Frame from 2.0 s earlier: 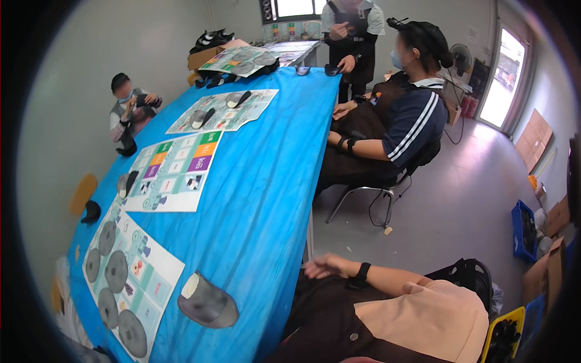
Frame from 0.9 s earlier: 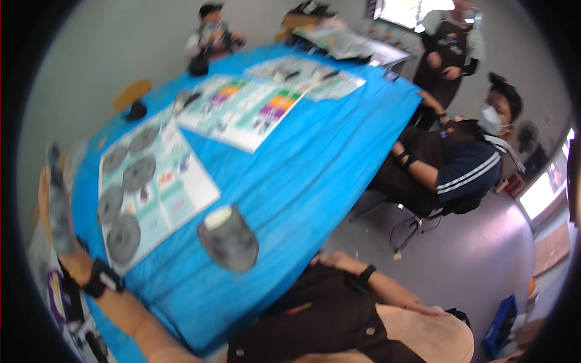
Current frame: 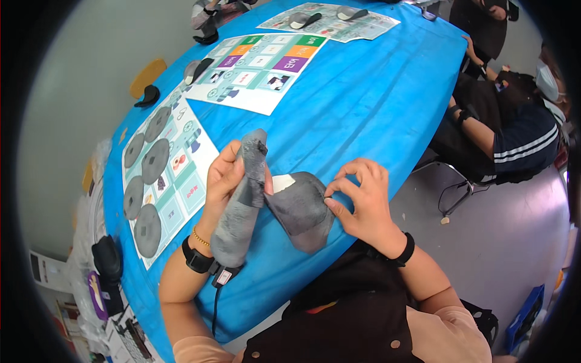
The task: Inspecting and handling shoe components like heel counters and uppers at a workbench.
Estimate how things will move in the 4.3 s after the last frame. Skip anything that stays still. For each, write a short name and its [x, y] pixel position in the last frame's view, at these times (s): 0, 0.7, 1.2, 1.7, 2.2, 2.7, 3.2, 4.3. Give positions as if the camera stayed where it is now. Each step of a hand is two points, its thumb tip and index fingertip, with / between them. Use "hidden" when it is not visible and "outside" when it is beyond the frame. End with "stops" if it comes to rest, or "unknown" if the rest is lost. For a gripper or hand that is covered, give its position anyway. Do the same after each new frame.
mottled gray folded shoe piece: [241, 201] [261, 175] [248, 186] [229, 208] [216, 219] [203, 246] [207, 250] [212, 250]
gray heel counter with cream patch: [300, 209] [313, 202] [309, 206] [295, 217] stops
left hand: [241, 161]/[256, 163] [268, 126]/[275, 109] [245, 137]/[260, 137] [225, 165]/[246, 139] [203, 176]/[225, 163] [192, 216]/[207, 203] [195, 217]/[210, 213] [204, 219]/[214, 216]
right hand: [333, 200]/[334, 195] [342, 204]/[335, 193] [355, 234]/[353, 226] [330, 270]/[328, 269] [329, 268]/[327, 268] [328, 269]/[326, 269] [329, 271]/[328, 269] [357, 227]/[362, 239]

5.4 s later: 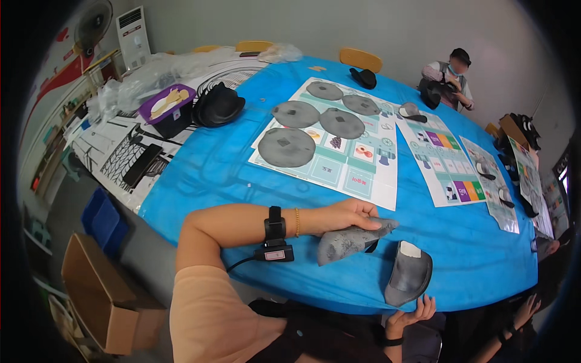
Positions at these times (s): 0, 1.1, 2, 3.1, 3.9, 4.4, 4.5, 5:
mottled gray folded shoe piece: [352, 241] [223, 107] [461, 237] [390, 157] [368, 170] [356, 226] [365, 235] [403, 243]
gray heel counter with cream patch: [409, 274] [409, 274] [409, 274] [409, 274] [409, 274] [409, 274] [409, 274] [421, 281]
black heel counter: [221, 104] [221, 104] [455, 250] [483, 278] stops
left hand: [377, 227]/[375, 228] [221, 91]/[211, 91] [486, 230]/[479, 229] [417, 129]/[422, 128] [398, 146]/[398, 148] [390, 214]/[396, 216] [394, 214]/[406, 220] [425, 218]/[432, 217]
right hand: [400, 307]/[420, 297] [405, 315]/[418, 303] [468, 253]/[466, 238] [479, 290]/[483, 281] [449, 307]/[456, 299] [411, 303]/[418, 289] [409, 301]/[416, 287] [427, 302]/[422, 282]

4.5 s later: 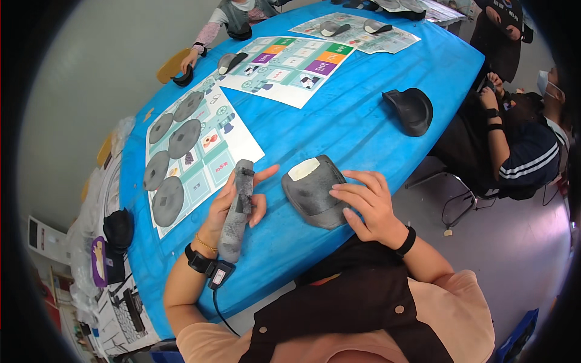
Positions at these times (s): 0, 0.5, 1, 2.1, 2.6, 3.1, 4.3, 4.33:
mottled gray folded shoe piece: [237, 213] [281, 177] [286, 179] [281, 187] [277, 183] [273, 183] [274, 175] [272, 174]
gray heel counter with cream patch: [315, 191] [341, 182] [347, 178] [341, 181] [332, 181] [328, 179] [320, 182] [316, 181]
left hand: [234, 178]/[261, 162] [272, 143]/[286, 130] [269, 143]/[297, 136] [265, 152]/[289, 139] [258, 151]/[277, 138] [255, 151]/[271, 136] [252, 147]/[265, 139] [252, 147]/[264, 139]
right hand: [348, 208]/[338, 192] [360, 196]/[339, 182] [369, 193]/[339, 174] [332, 221]/[322, 193] [347, 223]/[342, 190] [333, 211]/[323, 177] [369, 174]/[380, 139] [370, 174]/[379, 142]

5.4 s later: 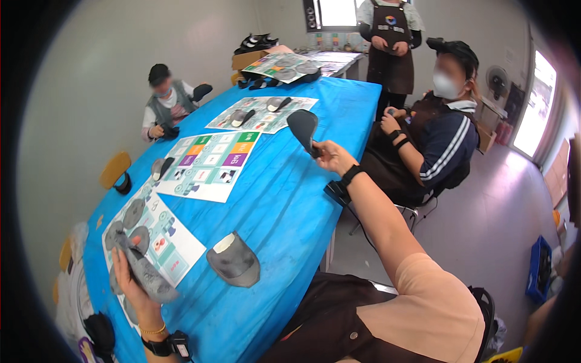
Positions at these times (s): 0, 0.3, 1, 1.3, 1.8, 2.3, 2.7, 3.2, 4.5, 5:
mottled gray folded shoe piece: [145, 270] [142, 268] [125, 271] [109, 278] hidden hidden hidden [119, 289] [170, 335] [176, 331]
black heel counter: [304, 131] [299, 135] [267, 169] [241, 189] [154, 317] [102, 316] stops
left hand: [118, 251]/[121, 233] [116, 251]/[119, 232] [98, 253]/[101, 237] [78, 260]/[80, 245] unknown
right hand: [311, 143]/[311, 144] [308, 145]/[309, 148] [277, 156]/[284, 158] [244, 171]/[256, 171] [133, 311]/[138, 308] [150, 341]/[157, 340] [260, 319]/[236, 326] [287, 224]/[278, 224] [287, 217]/[286, 223] [275, 218]/[274, 225]

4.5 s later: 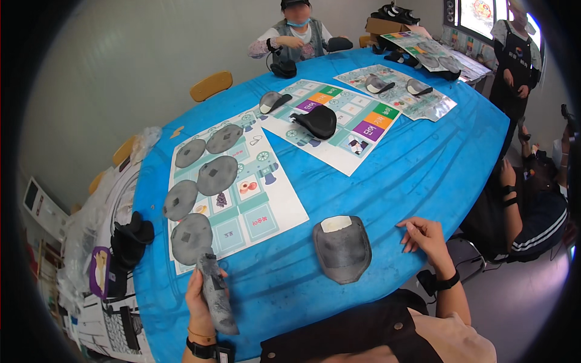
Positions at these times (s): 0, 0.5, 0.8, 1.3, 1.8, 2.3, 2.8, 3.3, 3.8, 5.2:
mottled gray folded shoe piece: [216, 293] [226, 291] [224, 294] [227, 294] [220, 292] [224, 289] [224, 291] [224, 292] [225, 293] [266, 280]
black heel counter: [317, 122] [317, 122] [317, 122] [317, 122] [317, 122] [303, 128] [282, 136] [279, 139] [280, 141] [174, 201]
left hand: [193, 268]/[210, 265] [203, 265]/[221, 265] [207, 271]/[222, 265] [210, 270]/[221, 262] [203, 270]/[214, 262] [206, 267]/[214, 263] [208, 269]/[214, 266] [208, 271]/[215, 267] [209, 271]/[214, 266] [254, 262]/[255, 253]
right hand: [407, 224]/[400, 227] [402, 224]/[393, 226] [377, 139]/[363, 139] [323, 168]/[322, 168] [340, 127]/[343, 124] [314, 134]/[322, 137] [300, 140]/[309, 137] [297, 141]/[307, 142] [298, 143]/[308, 140] [210, 189]/[216, 222]

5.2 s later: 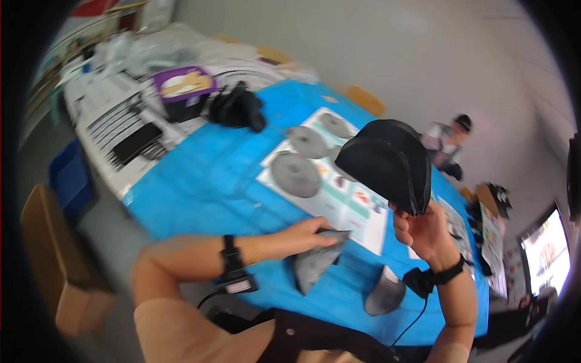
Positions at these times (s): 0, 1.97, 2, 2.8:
mottled gray folded shoe piece: [318, 260] [341, 236] [340, 241] [343, 290]
gray heel counter with cream patch: [385, 292] [385, 291] [385, 290] [374, 272]
black heel counter: [389, 164] [221, 144] stops
left hand: [334, 241]/[331, 236] [359, 211]/[362, 213] [357, 212]/[360, 215] [362, 266]/[355, 262]
right hand: [414, 189]/[393, 204] [412, 291]/[391, 290] [410, 290]/[389, 289] [354, 292]/[370, 271]

